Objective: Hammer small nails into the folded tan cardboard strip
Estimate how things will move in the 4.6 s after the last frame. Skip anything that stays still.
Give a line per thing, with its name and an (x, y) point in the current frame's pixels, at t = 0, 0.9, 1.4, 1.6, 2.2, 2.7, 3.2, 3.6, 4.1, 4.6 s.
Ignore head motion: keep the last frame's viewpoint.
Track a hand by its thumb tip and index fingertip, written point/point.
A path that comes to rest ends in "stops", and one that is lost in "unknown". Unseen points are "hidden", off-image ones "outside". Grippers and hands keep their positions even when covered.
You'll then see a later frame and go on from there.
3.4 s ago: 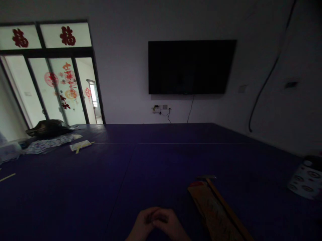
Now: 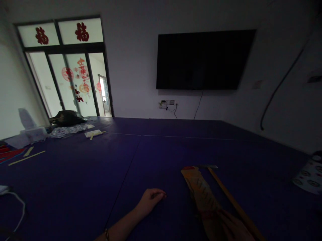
folded tan cardboard strip: (205, 199) (158, 182) (157, 182) (158, 183) stops
bunch of small nails: (203, 189) (155, 175) (156, 176) (157, 178) (160, 181) stops
left hand: (164, 195)/(167, 196) (146, 179)/(144, 168) (152, 192)/(146, 172) (152, 193)/(144, 168) (155, 193)/(155, 176) (155, 189)/(157, 179) (155, 185)/(156, 180) (154, 180)/(156, 180) (153, 176)/(155, 178) (156, 183)/(158, 184)
right hand: (220, 224)/(213, 214) (170, 183)/(164, 182) (171, 181)/(165, 177) (172, 182)/(165, 178) (174, 182)/(168, 179) (179, 173)/(174, 171) (173, 182)/(169, 178) (174, 180)/(170, 180) (173, 181)/(168, 180) (172, 183)/(168, 182)

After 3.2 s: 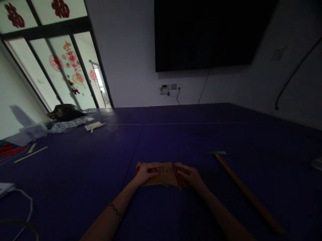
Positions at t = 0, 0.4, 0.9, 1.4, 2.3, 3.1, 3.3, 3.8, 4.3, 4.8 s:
left hand: (159, 174)/(160, 169) (158, 171)/(160, 170) (156, 166)/(159, 168) (160, 173)/(163, 173) (160, 171)/(161, 172) (162, 167)/(164, 168) (163, 169)/(165, 171) (165, 171)/(167, 172) stops
right hand: (178, 171)/(174, 167) (179, 169)/(174, 169) (178, 170)/(173, 168) (177, 172)/(173, 171) (175, 167)/(173, 167) (173, 171)/(171, 170) (173, 171)/(170, 170) (173, 167)/(170, 167) (170, 172)/(168, 171) (171, 169)/(168, 168)

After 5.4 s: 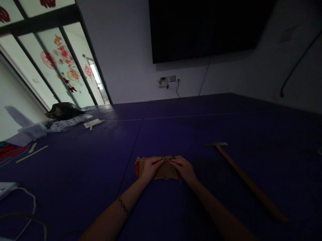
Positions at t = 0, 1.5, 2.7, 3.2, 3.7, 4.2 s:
bunch of small nails: (167, 161) (163, 171) (164, 177) (166, 180) (148, 173) hidden
left hand: (164, 161)/(166, 161) (164, 174)/(166, 175) (164, 176)/(165, 178) (166, 179)/(168, 181) (151, 173)/(150, 178) (106, 184)/(111, 185)
right hand: (171, 163)/(169, 162) (165, 174)/(164, 174) (163, 177)/(159, 170) (163, 178)/(158, 174) (163, 177)/(161, 163) (161, 177)/(160, 168)

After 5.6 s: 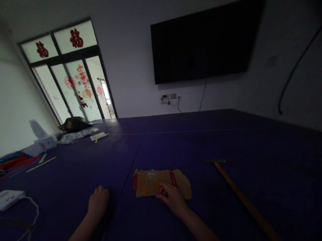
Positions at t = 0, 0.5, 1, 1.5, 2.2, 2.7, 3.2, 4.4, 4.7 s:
folded tan cardboard strip: (162, 182) (162, 182) (162, 182) (162, 182) (162, 183) (134, 171) (113, 163) stops
left hand: (103, 194)/(106, 198) (102, 196)/(105, 199) (103, 197)/(108, 198) (106, 194)/(110, 192) (147, 186)/(147, 181) unknown
right hand: (158, 197)/(157, 190) (158, 198)/(157, 191) (158, 198)/(156, 192) (157, 199)/(157, 195) (158, 198)/(157, 196) (155, 203)/(152, 196) outside outside outside

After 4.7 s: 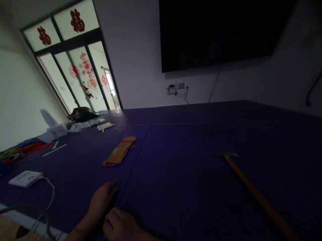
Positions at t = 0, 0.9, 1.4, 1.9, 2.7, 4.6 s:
wooden-handled hammer: (253, 189) (253, 189) (259, 191) (252, 191) (176, 176) hidden
left hand: (116, 188)/(114, 195) (119, 182)/(119, 185) (140, 186)/(140, 191) (184, 189)/(185, 192) (181, 177)/(181, 172) unknown

